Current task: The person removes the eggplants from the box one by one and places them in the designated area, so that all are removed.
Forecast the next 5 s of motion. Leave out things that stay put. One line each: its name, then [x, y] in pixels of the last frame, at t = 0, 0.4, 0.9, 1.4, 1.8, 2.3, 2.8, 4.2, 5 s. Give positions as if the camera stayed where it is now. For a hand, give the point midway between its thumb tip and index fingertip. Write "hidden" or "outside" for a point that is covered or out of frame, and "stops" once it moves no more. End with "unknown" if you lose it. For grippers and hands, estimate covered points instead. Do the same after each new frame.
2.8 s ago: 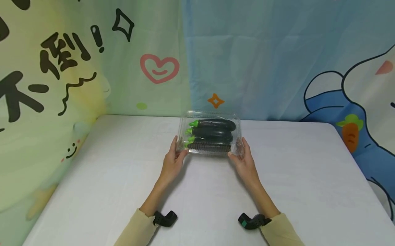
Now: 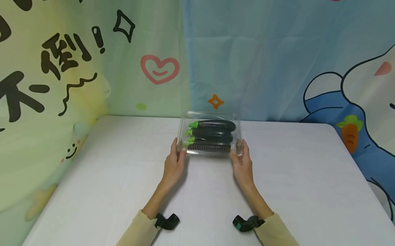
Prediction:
clear plastic clamshell box lid: [210, 133] [210, 134] [210, 134] [210, 133] [210, 133] [209, 133] [209, 133] [210, 132] [212, 92]

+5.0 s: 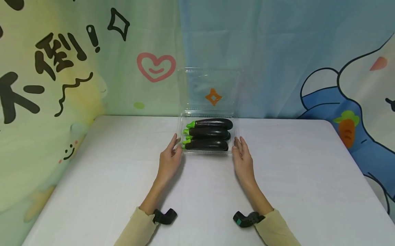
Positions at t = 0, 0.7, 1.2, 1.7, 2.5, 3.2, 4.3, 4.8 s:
left hand: [184, 139] [184, 137] [185, 136] [189, 132] stops
right hand: [241, 140] [241, 139] [240, 139] [240, 139] [240, 139] [240, 137] [223, 117] [216, 117]

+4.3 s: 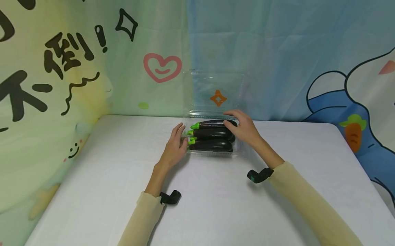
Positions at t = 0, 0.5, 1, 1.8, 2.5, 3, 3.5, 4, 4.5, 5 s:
dark eggplant with green stem: [215, 124] [215, 124] [215, 124] [214, 124] [215, 125] [214, 125] [218, 122] [225, 122] [237, 126] [252, 131]
right hand: [228, 118] [221, 119] [215, 122] [211, 122] [210, 124] [209, 124] [213, 121] [221, 120] [233, 123] [250, 124]

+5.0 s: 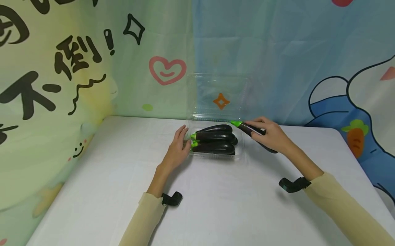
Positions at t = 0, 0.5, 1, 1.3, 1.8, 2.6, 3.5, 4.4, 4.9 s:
dark eggplant with green stem: [254, 134] [264, 134] [267, 138] [263, 139] [263, 136] [261, 137] stops
right hand: [252, 127] [264, 126] [267, 129] [266, 131] [265, 129] [264, 132] stops

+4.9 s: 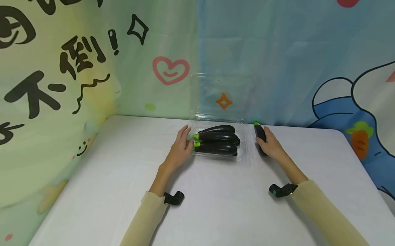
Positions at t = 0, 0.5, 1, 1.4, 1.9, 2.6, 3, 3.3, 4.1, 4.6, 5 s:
dark eggplant with green stem: [217, 137] [217, 137] [217, 137] [217, 137] [217, 137] [216, 136] [216, 136] [216, 136] [218, 134] [228, 128] [240, 128]
right hand: [264, 132] [261, 124] [233, 127] [222, 130] [215, 132] [209, 133] [207, 135] [207, 135] [210, 133] [221, 127] [232, 126]

